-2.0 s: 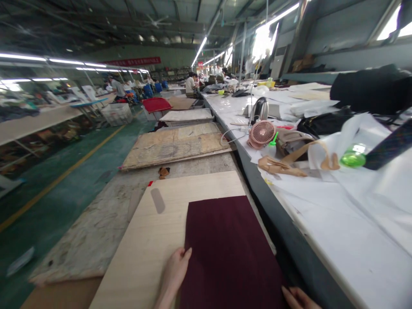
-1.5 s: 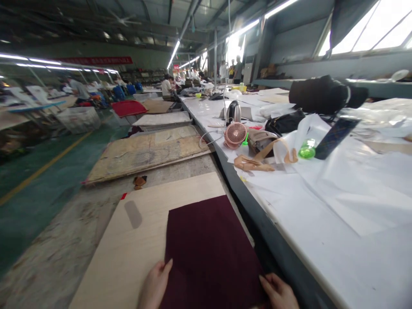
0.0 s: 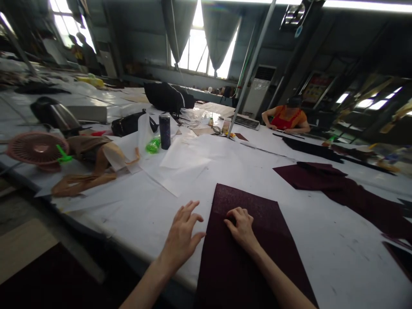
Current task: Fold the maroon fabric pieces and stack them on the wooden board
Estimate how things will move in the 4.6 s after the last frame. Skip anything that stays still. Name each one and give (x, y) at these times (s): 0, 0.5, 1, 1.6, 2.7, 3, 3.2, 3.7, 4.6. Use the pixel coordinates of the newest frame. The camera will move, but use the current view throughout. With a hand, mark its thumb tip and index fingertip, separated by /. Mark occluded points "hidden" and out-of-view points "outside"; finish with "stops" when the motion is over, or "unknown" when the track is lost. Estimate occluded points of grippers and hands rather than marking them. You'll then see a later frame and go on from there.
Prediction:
maroon fabric piece: (251, 253) (252, 241) (254, 243) (251, 244) (251, 237) (252, 240) (254, 242) (253, 246) (255, 249)
left hand: (200, 230)/(202, 224) (221, 225)/(223, 215) (223, 223)/(227, 213) (219, 224)/(218, 216) (216, 218)/(219, 217) (217, 219)/(220, 213) (218, 222)/(223, 216) (219, 227)/(228, 218) (237, 232)/(248, 223)
right hand: (228, 219)/(228, 218) (230, 220)/(229, 218) (231, 223)/(228, 222) (247, 226)/(245, 219) (231, 220)/(222, 215) (230, 220)/(222, 216) (230, 220)/(223, 218) (244, 223)/(235, 219) (264, 231)/(255, 227)

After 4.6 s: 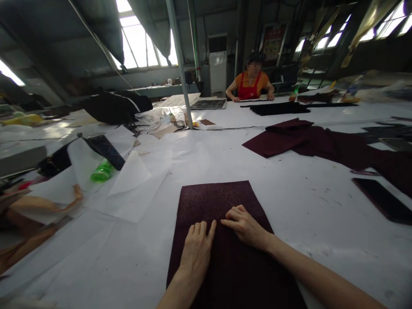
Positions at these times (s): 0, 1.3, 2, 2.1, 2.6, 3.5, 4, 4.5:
maroon fabric piece: (224, 249) (229, 244) (229, 246) (228, 248) (224, 257) (203, 259) outside outside
left hand: (203, 238)/(215, 221) (237, 234)/(245, 218) (242, 234)/(250, 218) (243, 234)/(250, 218) (191, 242)/(190, 227) (179, 252)/(160, 231) (134, 291)/(171, 291) unknown
right hand: (229, 224)/(220, 224) (262, 222)/(251, 221) (278, 222)/(267, 221) (277, 221)/(263, 219) (268, 230)/(259, 223) (181, 237)/(177, 234) unknown

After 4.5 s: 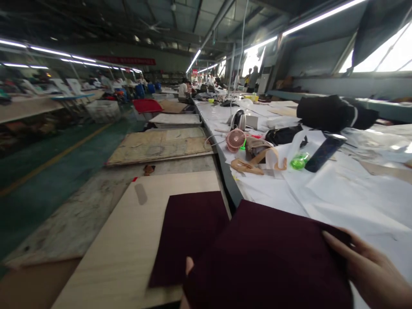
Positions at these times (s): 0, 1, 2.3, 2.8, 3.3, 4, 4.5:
maroon fabric piece: (270, 262) (195, 230) hidden (284, 231) stops
left hand: (198, 257)/(223, 255) (170, 232)/(168, 232) unknown

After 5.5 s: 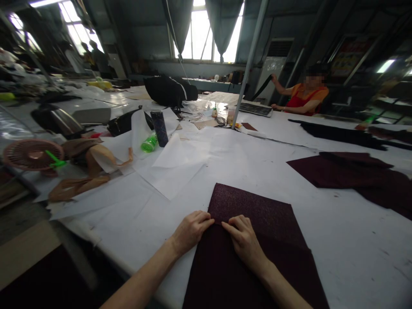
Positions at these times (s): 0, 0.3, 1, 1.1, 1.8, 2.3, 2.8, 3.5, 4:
maroon fabric piece: (254, 253) (253, 253) (258, 261) (257, 263) (259, 269) (260, 268) (261, 262) stops
left hand: (209, 225)/(216, 222) (210, 225)/(216, 223) (210, 232)/(222, 223) (211, 234)/(223, 224) (221, 238)/(234, 226) (233, 243)/(249, 231) (249, 247)/(262, 236) (273, 256)/(287, 244) (277, 256)/(294, 248)
right hand: (231, 229)/(220, 223) (231, 230)/(220, 224) (231, 231)/(223, 228) (233, 232)/(224, 229) (256, 239)/(245, 233) (270, 244)/(259, 238) (286, 250)/(273, 243) (310, 260)/(294, 251) (325, 270)/(311, 261)

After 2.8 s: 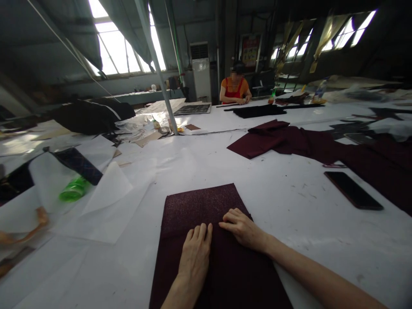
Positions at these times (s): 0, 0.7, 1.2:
left hand: (201, 242)/(211, 225) (223, 237)/(231, 220) (225, 235)/(237, 219)
right hand: (228, 226)/(219, 226) (245, 224)/(236, 223) (257, 224)/(249, 223)

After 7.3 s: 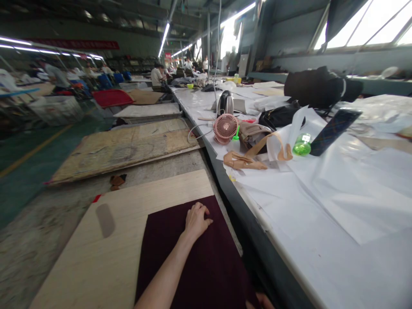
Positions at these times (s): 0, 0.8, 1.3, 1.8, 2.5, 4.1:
maroon fabric piece: (192, 256) (189, 250) (188, 250) (186, 254) (186, 262) (268, 251)
left hand: (211, 221)/(208, 216) (210, 221)/(209, 220) (207, 222)/(207, 210) (206, 226)/(206, 214) (203, 255)/(201, 239) unknown

